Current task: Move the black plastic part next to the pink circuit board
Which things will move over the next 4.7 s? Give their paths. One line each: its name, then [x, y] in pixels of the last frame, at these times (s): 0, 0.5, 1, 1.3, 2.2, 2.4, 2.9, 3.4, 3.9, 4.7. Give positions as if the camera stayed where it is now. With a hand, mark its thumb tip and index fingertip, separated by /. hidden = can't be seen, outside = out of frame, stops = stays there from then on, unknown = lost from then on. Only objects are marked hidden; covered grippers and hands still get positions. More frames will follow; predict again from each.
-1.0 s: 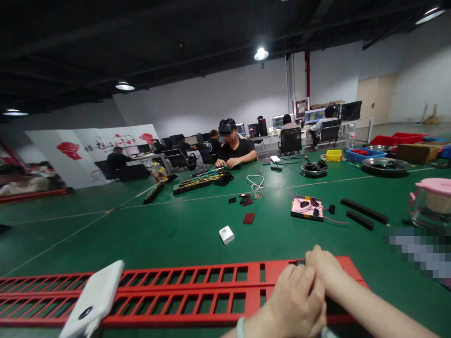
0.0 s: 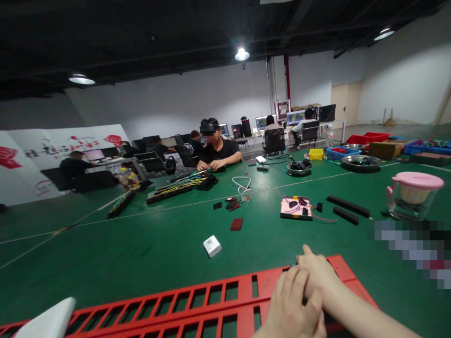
bunch of black plastic parts: [289, 269] [296, 258] [351, 252] [361, 260] [361, 260] [361, 260] [361, 260] [361, 260] [351, 235] [318, 235]
bunch of black plastic parts: hidden hidden [335, 301] [335, 301] hidden hidden hidden [384, 262] [361, 248] [333, 232]
left hand: [314, 310]/[320, 291] [318, 307]/[324, 282] [309, 306]/[323, 277] [314, 304]/[318, 271] [304, 289]/[306, 270] [302, 284]/[306, 276] [301, 278]/[306, 276] [305, 279]/[307, 277] [305, 279]/[307, 279] [276, 262]/[284, 251]
right hand: [302, 266]/[299, 274] [300, 264]/[297, 267] [344, 251]/[352, 248] [344, 251]/[355, 245] unknown

